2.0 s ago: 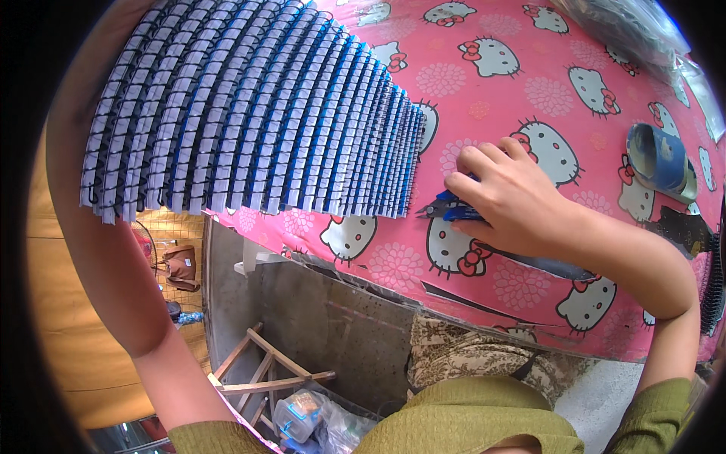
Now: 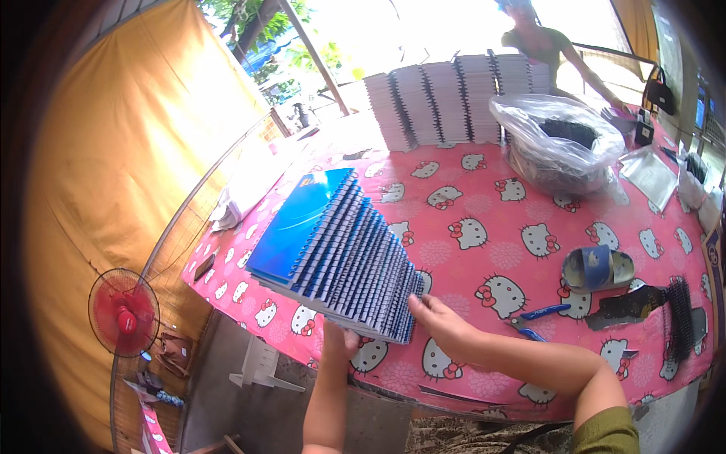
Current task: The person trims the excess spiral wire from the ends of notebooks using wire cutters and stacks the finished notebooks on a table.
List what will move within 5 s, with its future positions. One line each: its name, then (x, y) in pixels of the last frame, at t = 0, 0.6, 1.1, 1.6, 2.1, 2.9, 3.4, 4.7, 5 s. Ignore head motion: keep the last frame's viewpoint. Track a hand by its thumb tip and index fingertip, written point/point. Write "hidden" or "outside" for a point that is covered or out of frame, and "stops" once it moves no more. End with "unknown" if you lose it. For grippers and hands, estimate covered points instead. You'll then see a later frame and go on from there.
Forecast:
stack of blue spiral notebooks: (335, 255) (386, 247) (395, 240) (392, 242) (373, 241) stops
blue-handled wire cutters: (531, 321) (531, 321) (531, 321) (531, 321) (531, 321) (531, 321) hidden (410, 245) (412, 241)
left hand: (354, 308)/(354, 288) (382, 319)/(388, 303) (326, 275)/(324, 268) (361, 291)/(375, 287) (373, 320)/(384, 301) (311, 240)/(342, 219) (291, 262)/(309, 238) (366, 259)/(348, 253) (363, 260)/(343, 260)
right hand: (409, 298)/(416, 297) (439, 246)/(412, 270) (470, 290)/(463, 302) (447, 249)/(420, 263) (444, 234)/(419, 256) (378, 309)/(405, 224) (492, 336)/(486, 279) (410, 269)/(433, 218) (406, 270)/(455, 227)

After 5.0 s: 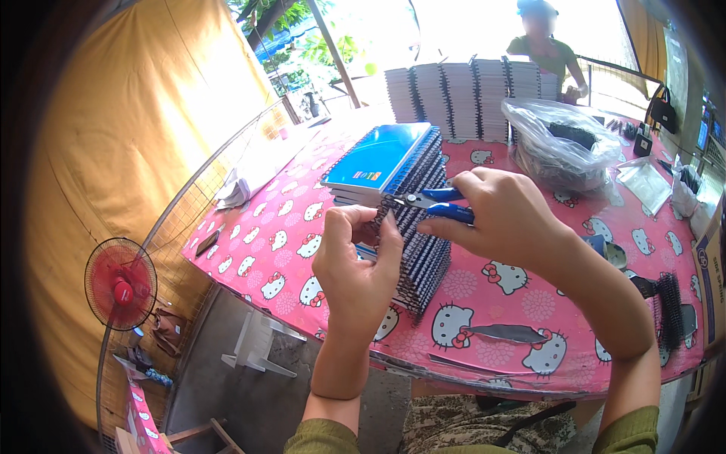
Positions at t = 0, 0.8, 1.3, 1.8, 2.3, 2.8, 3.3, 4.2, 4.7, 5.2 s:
blue-handled wire cutters: (433, 203) (438, 214) (438, 218) (437, 226) (448, 235) (446, 244) (448, 247) (435, 255) stops
bunch of black wire offcuts: hidden hidden hidden (374, 230) (366, 230) (368, 241) (367, 248) (370, 261) (377, 265) (378, 266)
left hand: (389, 218)/(372, 216) (388, 214)/(366, 222) (388, 217)/(368, 220) (392, 221)/(367, 218) (384, 230)/(360, 219) (386, 237)/(363, 227) (388, 244)/(365, 234) (395, 257)/(367, 243) (396, 260)/(371, 251) (402, 261)/(377, 248)
right hand: (427, 229)/(467, 198) (432, 238)/(474, 218) (427, 237)/(469, 218) (428, 244)/(466, 215) (438, 254)/(475, 229) (433, 259)/(472, 242) (436, 266)/(474, 248) (426, 271)/(463, 255) (424, 270)/(463, 253) (430, 275)/(464, 252)

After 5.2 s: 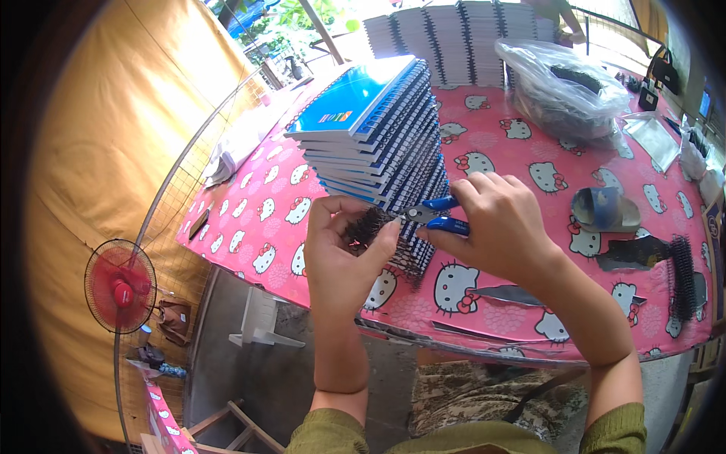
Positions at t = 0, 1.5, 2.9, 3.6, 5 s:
blue-handled wire cutters: (436, 215) (436, 225) (447, 245) (452, 242) (441, 248)
bunch of black wire offcuts: (364, 228) (368, 240) (368, 252) (376, 258) (377, 263)
left hand: (392, 220)/(362, 207) (396, 231)/(370, 214) (390, 247)/(365, 229) (398, 253)/(372, 237) (402, 254)/(378, 244)
right hand: (428, 234)/(465, 205) (429, 238)/(465, 216) (442, 263)/(472, 243) (445, 257)/(475, 234) (442, 267)/(471, 248)

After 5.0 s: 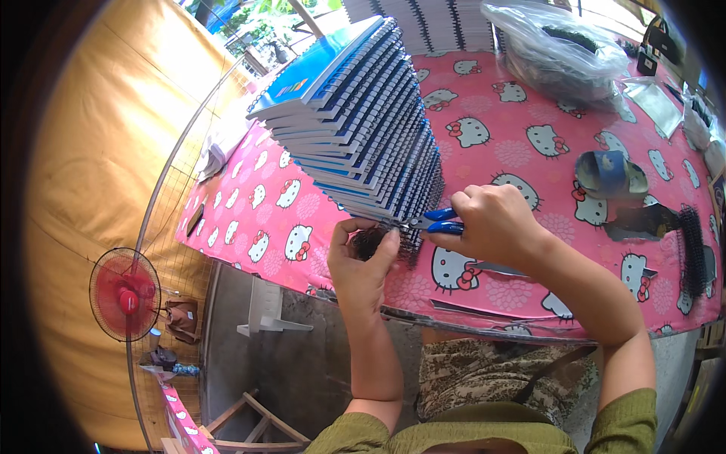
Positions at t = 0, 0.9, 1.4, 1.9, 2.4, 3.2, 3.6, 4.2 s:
blue-handled wire cutters: (436, 221) (442, 224) (442, 232) (448, 231) (443, 234) (454, 237) (446, 239) (448, 240)
bunch of black wire offcuts: (368, 242) (372, 245) (374, 251) (376, 252) (377, 252) (373, 257) (383, 255) (384, 259)
left hand: (393, 230)/(368, 221) (400, 238)/(371, 225) (407, 248)/(374, 231) (407, 247)/(377, 234) (405, 245)/(376, 233) (402, 250)/(375, 239) (409, 249)/(383, 239) (410, 252)/(385, 241)
right hand: (438, 242)/(469, 219) (442, 241)/(467, 216) (445, 247)/(468, 220) (449, 244)/(470, 214) (445, 250)/(470, 228) (451, 252)/(476, 230) stops

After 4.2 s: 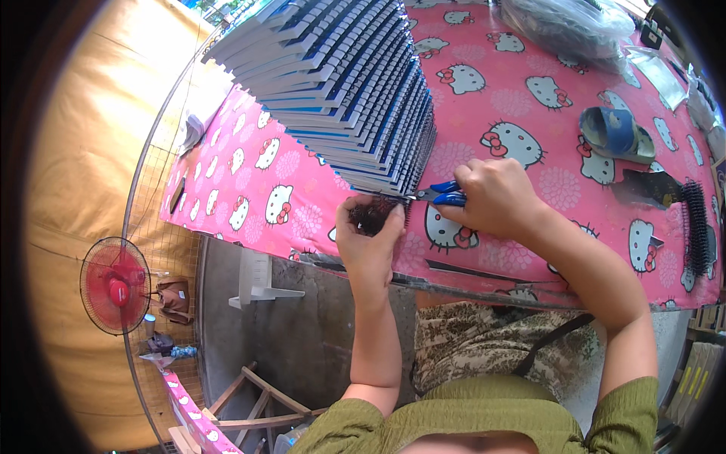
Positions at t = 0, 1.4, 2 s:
left hand: (399, 207)/(370, 196) (407, 211)/(385, 205) (395, 208)/(377, 204)

